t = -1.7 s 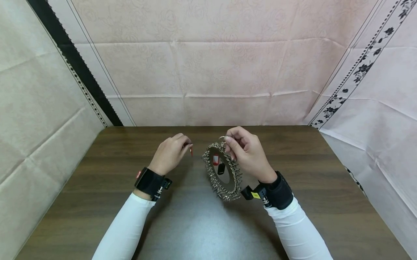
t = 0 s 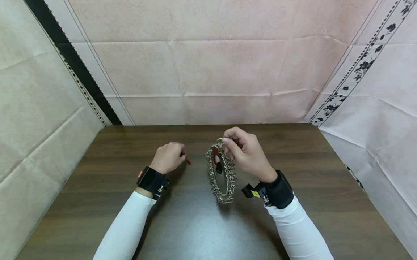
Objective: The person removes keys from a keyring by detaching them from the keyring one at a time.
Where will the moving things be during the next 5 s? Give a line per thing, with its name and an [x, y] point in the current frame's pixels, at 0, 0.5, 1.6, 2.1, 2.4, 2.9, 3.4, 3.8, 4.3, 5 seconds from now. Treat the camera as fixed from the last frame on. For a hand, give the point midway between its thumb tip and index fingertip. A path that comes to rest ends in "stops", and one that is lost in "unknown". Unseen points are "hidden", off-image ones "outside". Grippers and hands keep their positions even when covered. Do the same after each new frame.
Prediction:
large metal keyring with many small rings: [222, 173] [220, 176] [219, 175] [216, 174] [215, 174] [212, 174] [211, 173] [212, 171] [208, 161] [208, 155]
left hand: [183, 157] [182, 159] [216, 164] [214, 169] [214, 170] [210, 169] [205, 165] [206, 159] [199, 150] [195, 145]
right hand: [222, 142] [220, 145] [220, 143] [219, 143] [219, 143] [218, 145] [218, 145] [220, 143] [223, 146] [211, 156]

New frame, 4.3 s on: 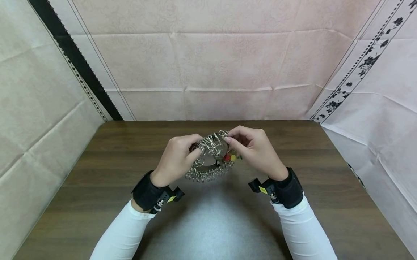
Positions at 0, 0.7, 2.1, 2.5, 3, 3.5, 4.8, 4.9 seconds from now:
large metal keyring with many small rings: [210, 157] [210, 150] [209, 155] [210, 162] [213, 164] [212, 169] [202, 175] [203, 176]
key with black tag: hidden hidden [225, 147] [228, 149] [230, 153] hidden [216, 164] [216, 164]
left hand: [200, 145] [196, 140] [201, 145] [208, 152] [215, 155] [213, 163] [207, 143] [208, 143]
right hand: [225, 141] [212, 151] [226, 134] [226, 134] [225, 135] [221, 139] [211, 149] [211, 148]

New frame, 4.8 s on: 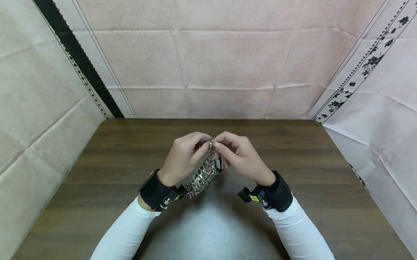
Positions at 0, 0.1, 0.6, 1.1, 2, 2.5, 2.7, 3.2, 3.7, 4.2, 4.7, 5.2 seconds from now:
large metal keyring with many small rings: [203, 174] [204, 175] [206, 181] [206, 181] [210, 170] [214, 170] [214, 169] [214, 169] [217, 172] [219, 174] [217, 176] [218, 178]
left hand: [209, 142] [209, 142] [213, 150] [216, 153] [215, 152] [213, 149] [211, 148] stops

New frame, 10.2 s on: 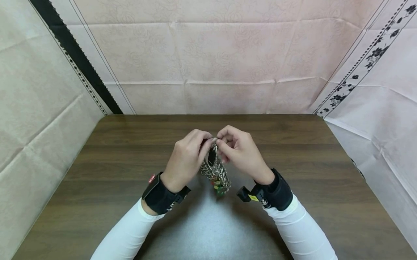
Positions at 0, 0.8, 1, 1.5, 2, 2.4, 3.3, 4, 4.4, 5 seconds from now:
key with black tag: [212, 155] [210, 157] [210, 158] [212, 155] [212, 159] [210, 158] [207, 159] [207, 165] [206, 167] [205, 161]
left hand: [211, 140] [206, 146] [204, 146] [202, 143] [202, 143] [202, 142] [202, 141] [201, 143] [198, 146] [197, 142]
right hand: [215, 142] [213, 146] [212, 143] [217, 141] [215, 146] [214, 148] [211, 147] [211, 147] [210, 150] [210, 152]

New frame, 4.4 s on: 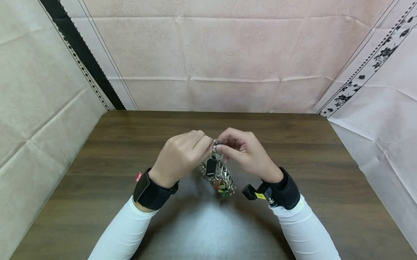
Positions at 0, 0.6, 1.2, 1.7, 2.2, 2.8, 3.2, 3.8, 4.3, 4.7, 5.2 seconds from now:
large metal keyring with many small rings: [218, 172] [217, 170] [220, 172] [217, 173] [219, 176] [216, 175] [216, 176] [213, 173] [214, 167] [211, 162] [213, 162]
key with black tag: [212, 165] [211, 159] [212, 159] [209, 160] [213, 164] [214, 163] [213, 163] [213, 159] [224, 152] [247, 131] [245, 137]
left hand: [205, 143] [203, 140] [207, 140] [205, 141] [208, 143] [207, 141] [209, 141] [207, 137] [203, 128] stops
right hand: [216, 148] [216, 150] [217, 148] [215, 144] [218, 148] [220, 143] [220, 143] [221, 145] [236, 138] [248, 129] [249, 130]

